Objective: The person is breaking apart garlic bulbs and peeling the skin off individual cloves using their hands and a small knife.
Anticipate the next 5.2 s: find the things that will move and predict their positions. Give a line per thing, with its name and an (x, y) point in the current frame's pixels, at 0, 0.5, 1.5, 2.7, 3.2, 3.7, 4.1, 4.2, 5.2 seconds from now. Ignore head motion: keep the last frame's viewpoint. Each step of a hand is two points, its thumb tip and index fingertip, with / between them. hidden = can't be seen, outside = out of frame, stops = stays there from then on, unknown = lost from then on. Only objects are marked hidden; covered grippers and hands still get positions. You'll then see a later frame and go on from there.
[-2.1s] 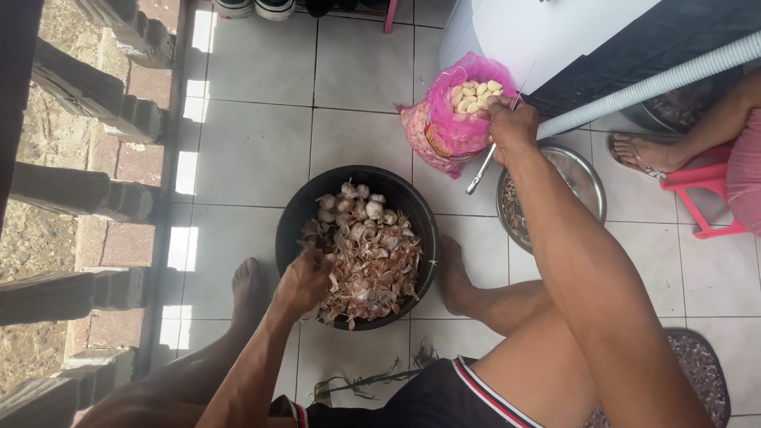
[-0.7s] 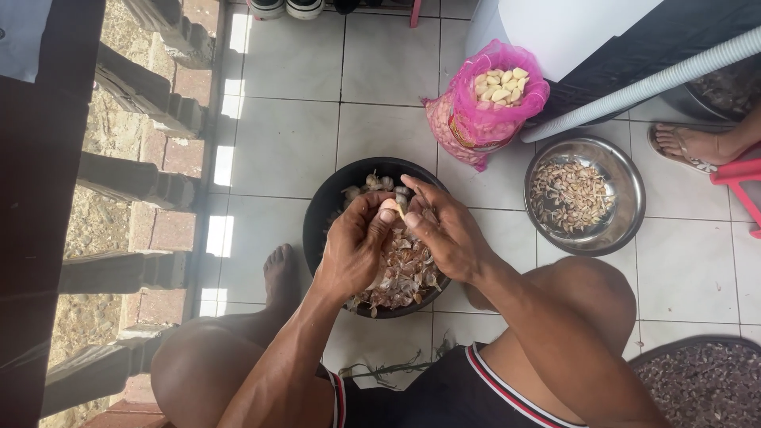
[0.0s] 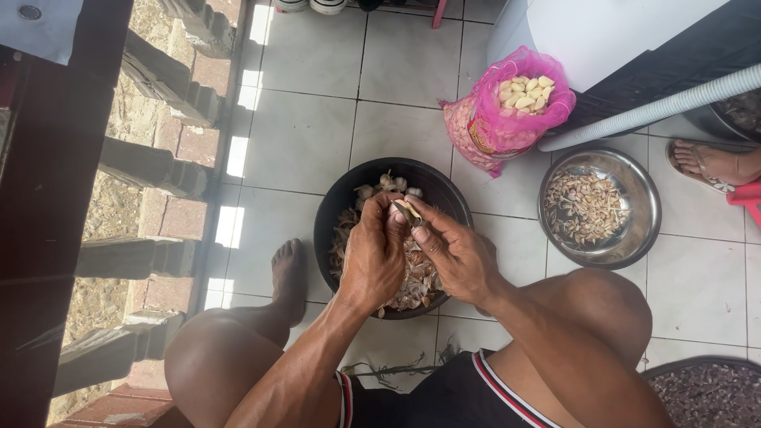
small steel knife: (411, 218) (410, 220) (446, 246) (518, 197) (427, 238) (446, 228) stops
garlic clove: (405, 208) (414, 217) (412, 233) (486, 166) hidden hidden hidden hidden hidden
garlic clove: hidden hidden hidden (366, 216) (393, 218) (413, 212) (412, 229) stops
left hand: (398, 211)/(404, 200) (410, 227)/(411, 209) (411, 247)/(413, 224) (357, 229)/(358, 209) (392, 225)/(397, 208) (405, 223)/(405, 217) (396, 215)/(394, 219) (391, 208)/(389, 213) (390, 204)/(386, 211)
right hand: (425, 234)/(409, 201) (418, 233)/(407, 227) (438, 208)/(434, 215) (484, 166)/(489, 159) (399, 229)/(400, 210) (414, 210)/(408, 204) (410, 235)/(409, 214) (409, 241)/(408, 217) (412, 231)/(414, 212)

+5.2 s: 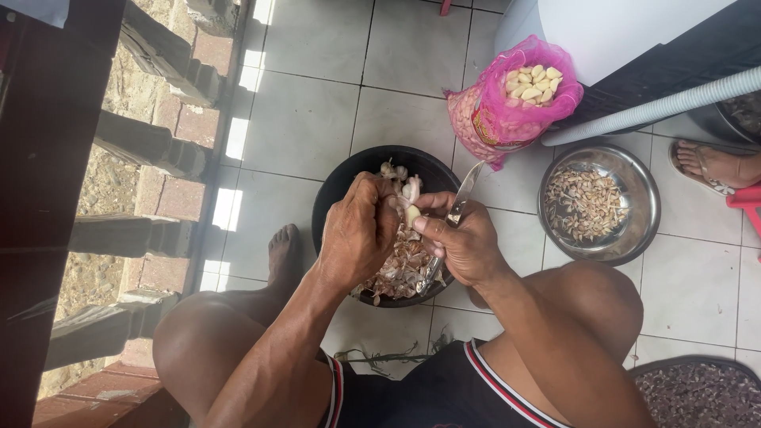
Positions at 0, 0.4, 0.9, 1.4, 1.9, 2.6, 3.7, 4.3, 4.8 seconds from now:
small steel knife: (451, 224) (456, 218) (455, 223) (449, 226) (445, 228) (527, 171) hidden hidden (466, 222)
garlic clove: (411, 214) (417, 203) (420, 208) (412, 211) (415, 211) (513, 137) hidden hidden hidden
garlic bulb: hidden hidden hidden hidden hidden (337, 273) (390, 204) (406, 215) (427, 203)
left hand: (393, 193)/(388, 199) (412, 212)/(408, 208) (400, 199)/(399, 200) (396, 197)/(391, 200) (402, 204)/(406, 204) (343, 223)/(352, 247) (386, 217)/(386, 189) (377, 228)/(394, 203) (305, 173)/(317, 158)
right hand: (413, 222)/(415, 203) (419, 210)/(419, 194) (417, 210)/(416, 202) (416, 218)/(414, 200) (419, 214)/(415, 197) (509, 138)/(518, 134) (397, 220)/(392, 185) (419, 223)/(410, 196) (440, 211)/(428, 182)

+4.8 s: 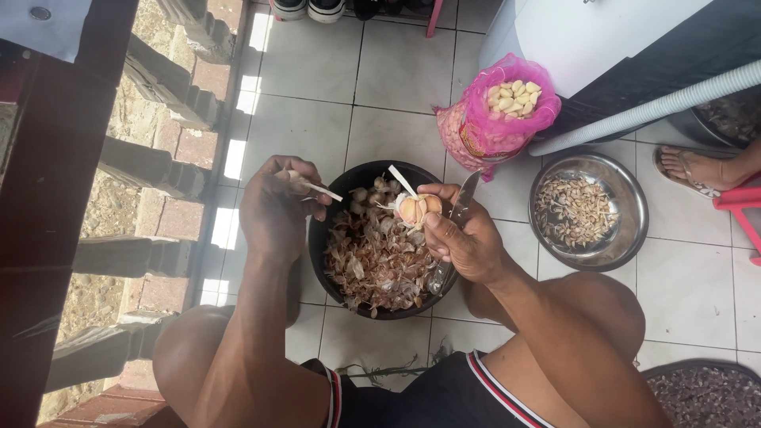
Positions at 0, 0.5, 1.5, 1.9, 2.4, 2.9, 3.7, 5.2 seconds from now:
small steel knife: (455, 226) (437, 215) (430, 229) (430, 238) (433, 218) (431, 213) (438, 210) (437, 219)
garlic bulb: (417, 209) (398, 212) (395, 223) (395, 228) (394, 216) (391, 216) (411, 206) (404, 205)
left hand: (300, 185)/(310, 171) (404, 226)/(396, 195) (393, 240)/(388, 219) (389, 233)/(387, 222) (399, 227)/(399, 195) (392, 223)/(391, 203) (404, 224)/(395, 199) (393, 211)/(395, 224)
right hand: (430, 215)/(417, 189) (407, 219)/(406, 197) (403, 234)/(396, 214) (411, 237)/(401, 214) (404, 226)/(406, 201) (407, 214)/(401, 197) (418, 209)/(410, 195) (413, 203)/(402, 195)

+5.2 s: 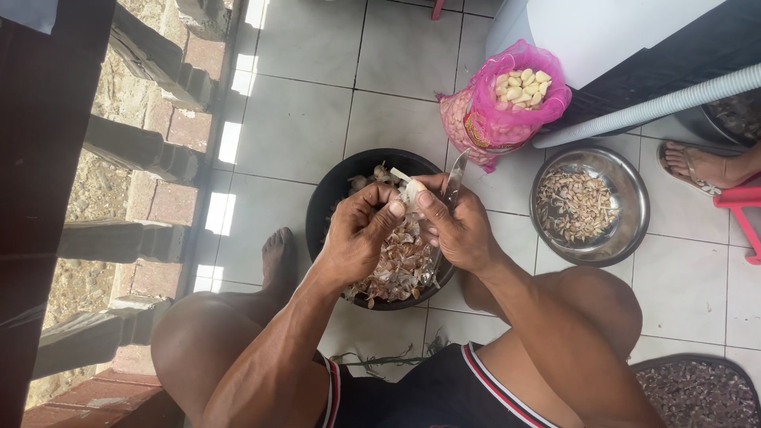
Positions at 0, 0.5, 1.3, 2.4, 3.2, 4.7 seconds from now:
garlic bulb: (413, 195) (421, 189) (416, 192) (413, 196) (435, 182) (402, 203)
left hand: (402, 201)/(403, 215) (371, 192)/(381, 195) (399, 197)/(401, 212) (402, 220)/(388, 189) (370, 224)/(374, 226) (356, 224)/(352, 230)
right hand: (422, 194)/(410, 185) (435, 180)/(416, 159) (430, 188)/(414, 169) (424, 181)/(410, 176) (455, 156)/(438, 182) (411, 219)/(407, 195)

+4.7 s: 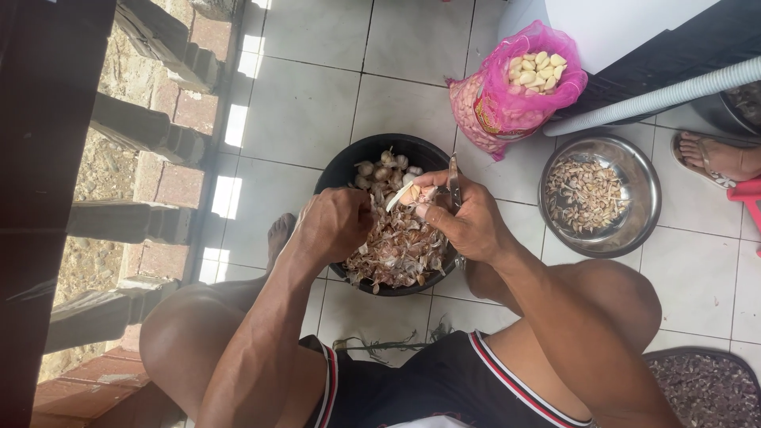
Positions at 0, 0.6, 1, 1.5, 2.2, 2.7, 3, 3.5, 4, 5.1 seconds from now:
small steel knife: (454, 200) (455, 200) (452, 201) (456, 220) (411, 229) (453, 198) (461, 215) (494, 214) (559, 244) (439, 210)
garlic bulb: (411, 194) (417, 201) (418, 197) (409, 206) (375, 172) (403, 198) (412, 206) (374, 210) (379, 240) hidden
left hand: (364, 215)/(360, 221) (413, 223)/(402, 189) (403, 211)/(406, 184) (385, 216)/(402, 205) (384, 180)/(374, 150) (402, 206)/(405, 188) (406, 210)/(414, 199) (381, 208)/(384, 192) (383, 242)/(386, 216) (395, 210)/(386, 188)
right hand: (420, 211)/(417, 186) (424, 215)/(415, 185) (416, 207)/(415, 181) (429, 215)/(412, 197) (380, 224)/(387, 206) (406, 207)/(408, 188) (418, 210)/(415, 190) (469, 207)/(462, 201) (577, 217)/(569, 213) (388, 227)/(401, 209)

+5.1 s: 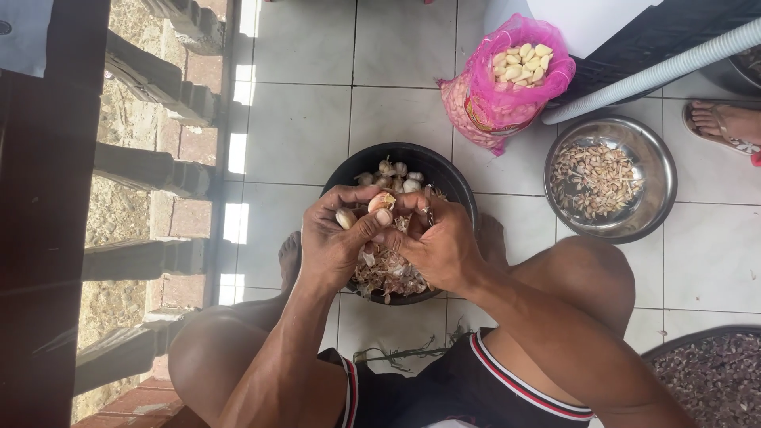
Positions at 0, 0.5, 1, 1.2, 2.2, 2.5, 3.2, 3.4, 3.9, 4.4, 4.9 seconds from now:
small steel knife: (428, 212) (394, 212) (394, 213) (395, 216) (398, 220) (398, 216) (443, 246) (443, 252) (435, 244) (439, 231) (444, 226)
garlic clove: (380, 204) (365, 197) (375, 200) (375, 202) (385, 210) (393, 224) (401, 208) (391, 213) (393, 208) (396, 216) (406, 213)
left hand: (385, 216)/(376, 194) (358, 195)/(368, 180) (374, 206)/(382, 182) (375, 209)/(381, 184) (385, 222)/(392, 197) (396, 230)/(403, 215) (397, 220)/(395, 200) (385, 217)/(391, 197) (414, 224)/(400, 203) (396, 237)/(402, 216) (402, 233)/(400, 179)
right hand: (379, 234)/(391, 214) (408, 221)/(389, 200) (405, 225)/(381, 185) (410, 230)/(386, 191) (413, 237)/(398, 219) (408, 226)/(402, 218) (426, 204)/(413, 195) (415, 213)/(403, 203) (416, 207)/(405, 197) (424, 201)/(414, 186) (410, 206)/(413, 208)

